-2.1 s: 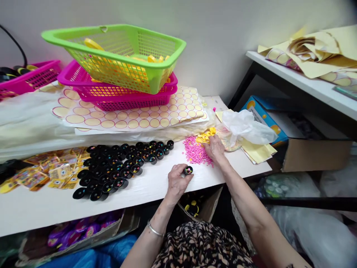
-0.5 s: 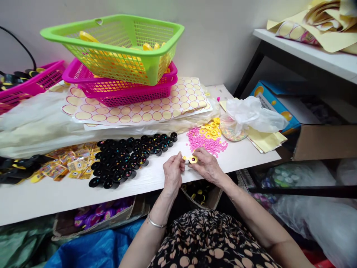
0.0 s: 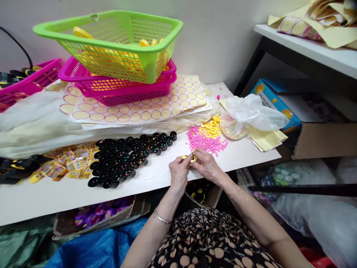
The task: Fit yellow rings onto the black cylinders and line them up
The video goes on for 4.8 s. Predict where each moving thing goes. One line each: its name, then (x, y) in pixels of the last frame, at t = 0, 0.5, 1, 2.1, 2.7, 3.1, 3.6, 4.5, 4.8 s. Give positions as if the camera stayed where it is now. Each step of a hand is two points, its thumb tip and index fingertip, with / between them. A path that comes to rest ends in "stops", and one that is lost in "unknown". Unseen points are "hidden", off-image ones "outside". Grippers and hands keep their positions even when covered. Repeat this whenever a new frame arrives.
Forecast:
yellow ring: (194, 159) (194, 160) (194, 160) (209, 185) (206, 190) (206, 196) hidden hidden hidden
black cylinder: (169, 141) (169, 141) (169, 141) (169, 141) (169, 141) (169, 141) (168, 141) (189, 154) (190, 153)
left hand: (192, 155)/(191, 158) (193, 155)/(192, 157) (193, 155)/(194, 159) (214, 197)/(216, 184) (210, 200)/(212, 194) (208, 208)/(209, 197) (171, 144)/(167, 140) (190, 156)/(188, 152) (193, 157)/(189, 149)
right hand: (192, 163)/(191, 161) (194, 153)/(191, 157) (195, 153)/(194, 156) (214, 192)/(202, 178) (208, 201)/(204, 190) (206, 209)/(197, 194) (201, 197)/(195, 194) (204, 140)/(204, 141) (202, 145)/(202, 147)

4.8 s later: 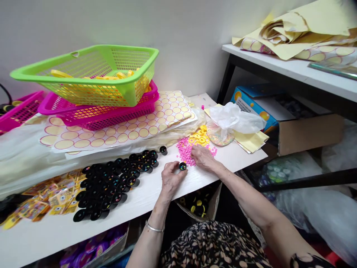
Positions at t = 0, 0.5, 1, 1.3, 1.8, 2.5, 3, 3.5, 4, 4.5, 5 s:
right hand: (193, 156)/(193, 159) (191, 158)/(192, 161) (185, 162)/(186, 166) (183, 163)/(184, 165) (183, 166)/(184, 167) (182, 165)/(183, 167) (181, 162)/(185, 163) (199, 140)/(198, 141) (191, 142)/(190, 142) stops

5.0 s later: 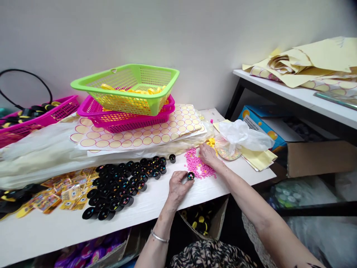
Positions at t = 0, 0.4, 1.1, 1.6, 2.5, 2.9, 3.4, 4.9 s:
left hand: (192, 180)/(190, 173) (191, 180)/(191, 174) (192, 180)/(191, 174) (193, 180)/(191, 174) (187, 180)/(191, 174) (192, 175)/(194, 173) (193, 175)/(193, 173) (191, 173)/(193, 172)
right hand: (202, 153)/(199, 150) (203, 153)/(200, 152) (207, 156)/(205, 156) (204, 155)/(203, 154) (192, 178)/(190, 174) (195, 178)/(191, 172) (198, 173)/(193, 168) (194, 174)/(196, 168)

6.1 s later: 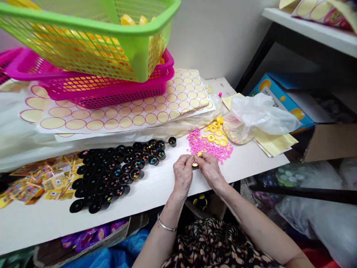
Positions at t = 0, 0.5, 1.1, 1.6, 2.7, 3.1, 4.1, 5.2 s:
yellow ring: (195, 165) (194, 164) (209, 189) (215, 196) hidden hidden hidden hidden
black cylinder: (172, 141) (172, 141) (172, 141) (172, 141) (178, 142) (187, 165) (196, 167) (195, 167)
left hand: (194, 156)/(196, 158) (201, 169)/(198, 159) (209, 190)/(216, 187) (216, 200)/(222, 198) (181, 146)/(179, 142) (190, 168)/(190, 159) (201, 169)/(198, 163) (201, 170)/(198, 164)
right hand: (195, 156)/(198, 161) (195, 158)/(195, 163) (214, 192)/(205, 180) (216, 205)/(212, 189) (214, 209)/(209, 202) (226, 149)/(224, 150) (204, 165)/(203, 165) (210, 170)/(208, 173)

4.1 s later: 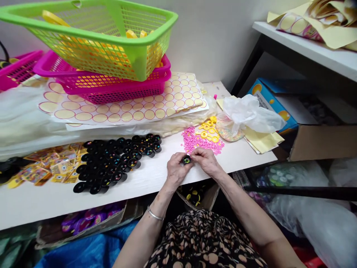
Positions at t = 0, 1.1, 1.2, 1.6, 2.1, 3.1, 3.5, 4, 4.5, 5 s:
yellow ring: hidden hidden hidden hidden hidden hidden (203, 133) (189, 172) (188, 160) (187, 159)
left hand: (192, 163)/(189, 157) (191, 163)/(189, 158) (192, 163)/(189, 157) (192, 163)/(189, 156) (188, 164)/(190, 158) (190, 164)/(189, 158) (190, 164)/(186, 153) (187, 168)/(186, 167) (179, 157)/(180, 157) (186, 156)/(186, 160)
right hand: (193, 157)/(192, 158) (200, 164)/(198, 167) (201, 162)/(199, 165) (200, 165)/(198, 167) (189, 160)/(186, 163) (203, 136)/(203, 136) (206, 132)/(204, 133) (194, 176)/(186, 172) (186, 166)/(187, 160) (186, 163)/(185, 160)

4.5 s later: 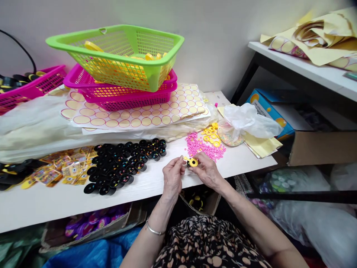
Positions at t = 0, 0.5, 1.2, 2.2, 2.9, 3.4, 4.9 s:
yellow ring: (193, 162) (192, 162) (191, 164) (204, 187) (209, 194) (204, 205) hidden
left hand: (185, 159)/(185, 159) (191, 159)/(191, 162) (191, 158)/(190, 162) (209, 199)/(210, 185) (209, 199)/(211, 196) (189, 182)/(188, 173) (196, 171)/(190, 163)
right hand: (191, 168)/(192, 162) (191, 165)/(189, 163) (191, 158)/(188, 160) (204, 179)/(197, 179) (209, 203)/(198, 187) (204, 213)/(198, 202) (211, 166)/(211, 168)

